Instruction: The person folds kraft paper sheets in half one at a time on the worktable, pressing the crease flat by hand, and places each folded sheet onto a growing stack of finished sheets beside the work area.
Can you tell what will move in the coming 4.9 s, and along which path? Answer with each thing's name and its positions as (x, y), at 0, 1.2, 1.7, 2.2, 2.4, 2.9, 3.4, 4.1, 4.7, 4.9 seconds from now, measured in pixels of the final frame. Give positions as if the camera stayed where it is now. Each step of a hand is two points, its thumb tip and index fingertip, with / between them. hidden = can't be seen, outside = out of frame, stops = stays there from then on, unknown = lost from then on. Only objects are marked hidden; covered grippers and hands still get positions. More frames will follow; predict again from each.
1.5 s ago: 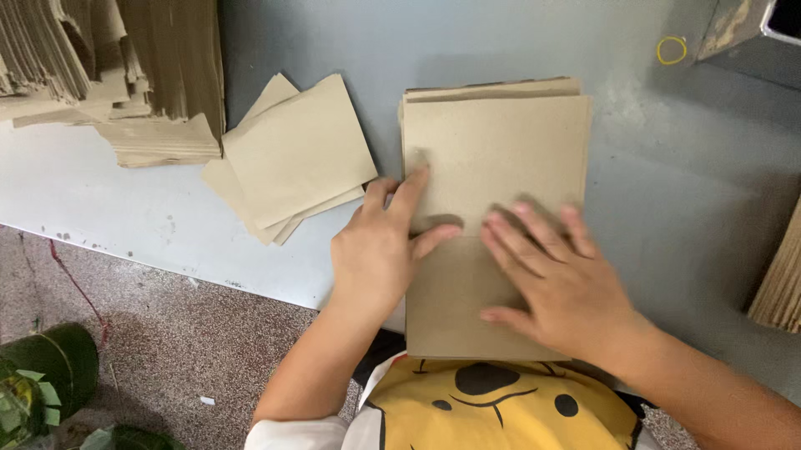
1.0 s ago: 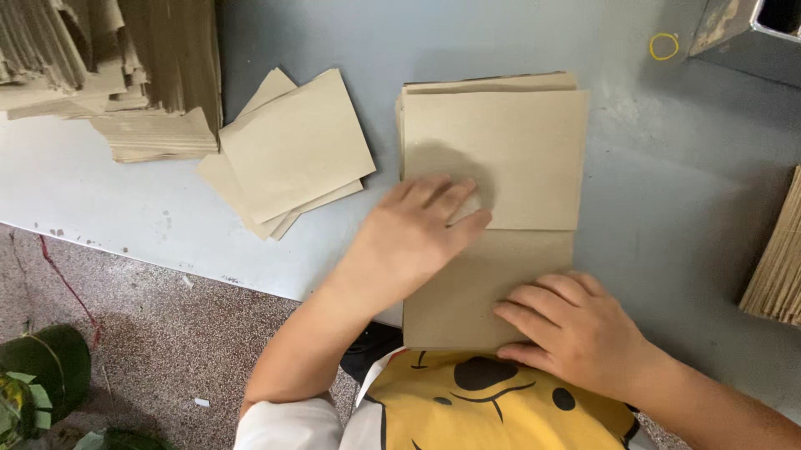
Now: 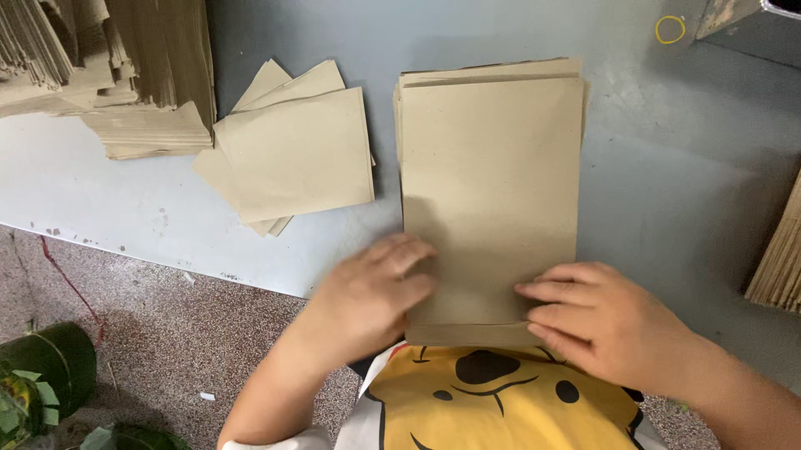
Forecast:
kraft paper sheet: (491, 206) (490, 182) (493, 149) (496, 150) (494, 151) (476, 146) (300, 146) stops
kraft paper sheet: hidden (486, 285) (486, 285) (486, 285) (486, 285) (486, 285) (491, 208) stops
left hand: (412, 305)/(427, 287) (424, 270)/(423, 245) (423, 172)/(413, 144) (437, 224)/(412, 167) (422, 221)/(416, 171) (404, 204)/(418, 182) (390, 272)/(384, 234) (441, 345)/(448, 331) (447, 352)/(471, 333) (453, 355)/(459, 343)
right hand: (534, 337)/(530, 318) (566, 243)/(580, 231) (562, 180)/(581, 147) (500, 279)/(510, 217) (561, 272)/(578, 218) (515, 344)/(503, 295) (530, 337)/(522, 305) (535, 350)/(518, 296) (563, 330)/(518, 290) (567, 329)/(520, 287)

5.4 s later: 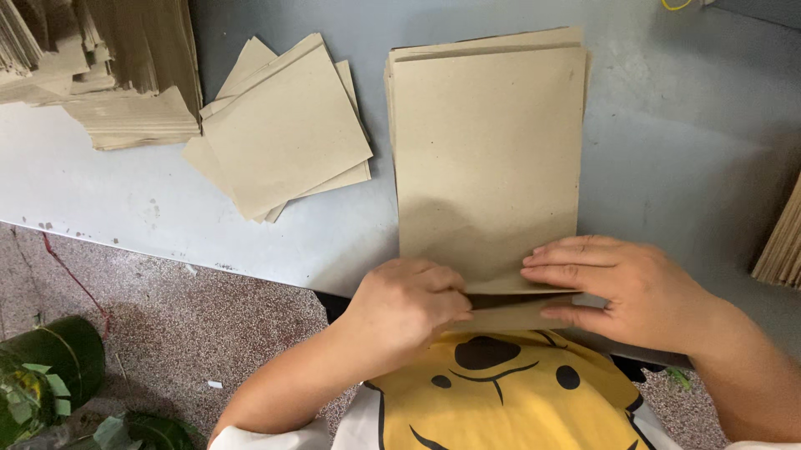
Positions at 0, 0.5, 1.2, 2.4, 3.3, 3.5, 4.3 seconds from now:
kraft paper sheet: (488, 181) (488, 181) (485, 125) (430, 119) (286, 122) stops
kraft paper sheet: hidden hidden (487, 252) (487, 252) (493, 136) (492, 125) (489, 131)
left hand: (460, 320)/(461, 309) (469, 308)/(471, 269) (425, 164)/(414, 110) (383, 201)/(398, 167) (430, 191)/(410, 159) (432, 165)/(382, 93) (417, 203)/(382, 123)
right hand: (546, 317)/(527, 274) (574, 295)/(540, 270) (562, 176)/(609, 105) (516, 338)/(502, 295) (577, 226)/(608, 141) (560, 183)/(607, 109) (543, 266)/(552, 197)

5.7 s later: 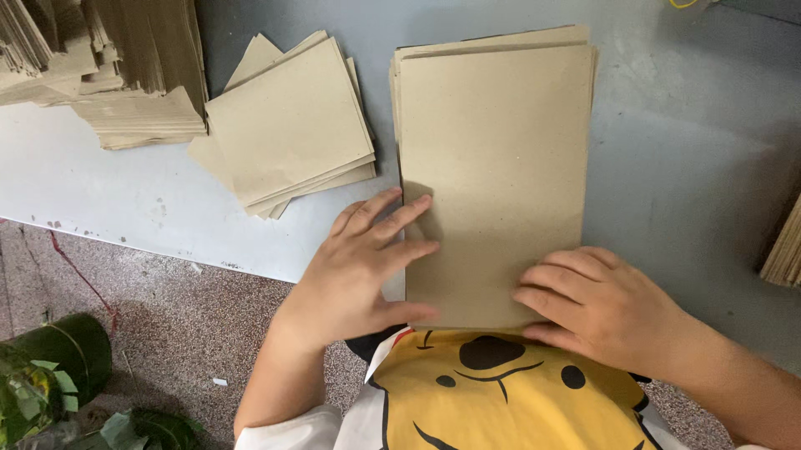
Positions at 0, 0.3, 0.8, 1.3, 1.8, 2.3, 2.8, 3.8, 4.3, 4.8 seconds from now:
kraft paper sheet: (493, 188) (491, 186) (491, 187) (492, 187) (492, 183) (492, 158) (493, 118) (496, 112) (301, 114) (301, 114)
kraft paper sheet: hidden hidden hidden hidden hidden hidden (489, 255) (489, 255) (498, 185) (499, 180)
left hand: (431, 316)/(428, 251) (452, 341)/(462, 275) (448, 310)/(458, 286) (435, 322)/(450, 300) (425, 319)/(451, 279) (403, 221)/(431, 192) (431, 165)/(421, 125) (451, 190)/(463, 163) (343, 213)/(346, 172) (413, 282)/(439, 266)
right hand: (526, 336)/(521, 291) (535, 337)/(524, 296) (527, 338)/(513, 293) (560, 321)/(536, 295) (575, 290)/(559, 270) (566, 291)/(556, 207) (560, 162)/(604, 85) (515, 321)/(506, 283) (529, 315)/(527, 297) (551, 332)/(533, 291)

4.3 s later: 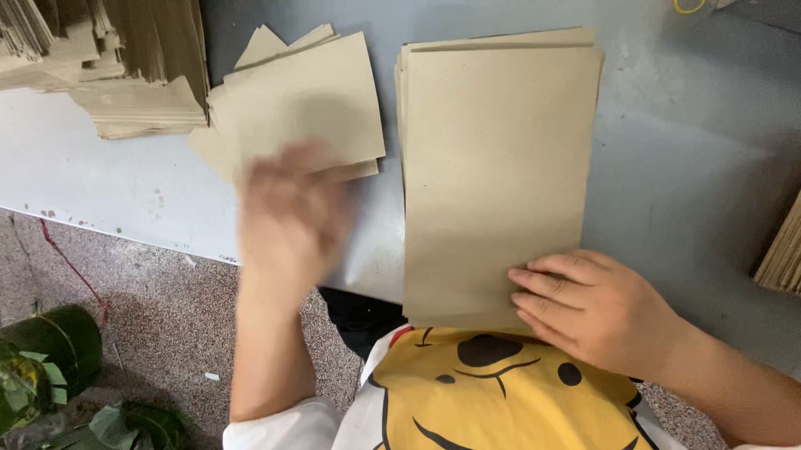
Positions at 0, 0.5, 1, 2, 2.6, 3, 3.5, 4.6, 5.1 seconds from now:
kraft paper sheet: (498, 185) (499, 181) (496, 172) (494, 168) (488, 165) (493, 179) (501, 154) (506, 128) (476, 115)
left hand: (342, 209)/(347, 169) (411, 280)/(438, 264) (443, 263)/(440, 232) (450, 288)/(438, 262) (413, 283)/(440, 254) (436, 264)/(429, 240) (435, 203)/(409, 161) (444, 192)/(419, 114) (417, 192)/(435, 166)
right hand: (526, 315)/(524, 298) (547, 333)/(530, 292) (565, 265)/(554, 253) (517, 305)/(524, 289) (533, 302)/(536, 290) (605, 372)/(546, 235) (542, 228)/(566, 189) (508, 272)/(513, 195) (508, 333)/(500, 291)

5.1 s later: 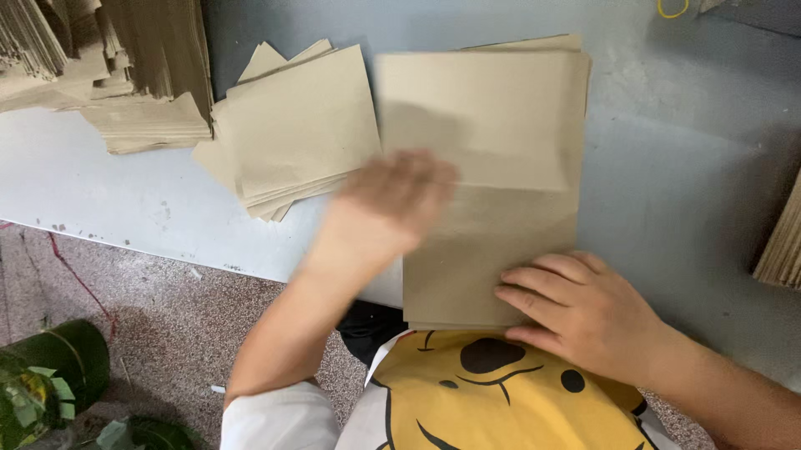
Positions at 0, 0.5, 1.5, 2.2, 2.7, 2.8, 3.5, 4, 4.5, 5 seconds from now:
kraft paper sheet: (472, 121) (292, 127) (292, 127) (292, 127) (292, 127) (292, 127) hidden hidden hidden hidden
kraft paper sheet: (482, 252) (493, 189) (497, 135) (493, 130) (491, 127) (478, 127) (290, 119) stops
kraft paper sheet: hidden hidden (482, 261) (482, 261) (482, 261) (482, 261) (492, 188) (492, 185) stops
left hand: (417, 198)/(434, 171) (406, 287)/(410, 248) (428, 160)/(406, 115) (456, 188)/(411, 110) (451, 213)/(479, 178) (429, 212)/(458, 179) (455, 319)/(465, 302) (447, 316)/(434, 300) (463, 331)/(455, 302) (464, 297)/(451, 281)
right hand: (511, 336)/(502, 294) (518, 334)/(501, 290) (558, 185)/(605, 105) (481, 257)/(485, 202) (498, 329)/(494, 287) (501, 332)/(494, 288) (516, 324)/(516, 298) (527, 323)/(523, 308) (520, 321)/(533, 304) (520, 323)/(520, 297)

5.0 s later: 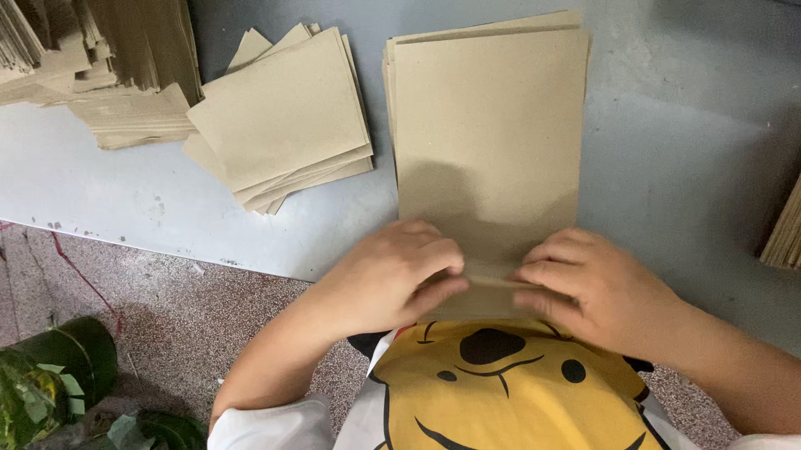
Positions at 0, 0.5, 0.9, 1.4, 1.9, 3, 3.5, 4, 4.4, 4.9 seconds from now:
kraft paper sheet: (489, 169) (494, 116) (490, 111) (487, 113) (370, 101) (281, 110) stops
kraft paper sheet: hidden (487, 254) (487, 254) (487, 254) (487, 254) (491, 176) (508, 125) (490, 115) (491, 116) (494, 103)
left hand: (464, 287)/(450, 272) (410, 150)/(379, 113) (418, 145)/(412, 119) (415, 194)/(384, 125) (327, 155)/(323, 138) (453, 329)/(456, 276) (430, 178)/(401, 149) (434, 167)/(416, 135) (430, 189)/(399, 138) (449, 183)/(464, 152)
right hand: (521, 312)/(521, 286) (557, 156)/(595, 85) (555, 150)/(601, 77) (549, 264)/(554, 181) (516, 315)/(506, 277) (551, 320)/(534, 294) (574, 187)/(626, 113) (556, 153)/(574, 101) (502, 250)/(502, 187) (519, 322)/(506, 266)

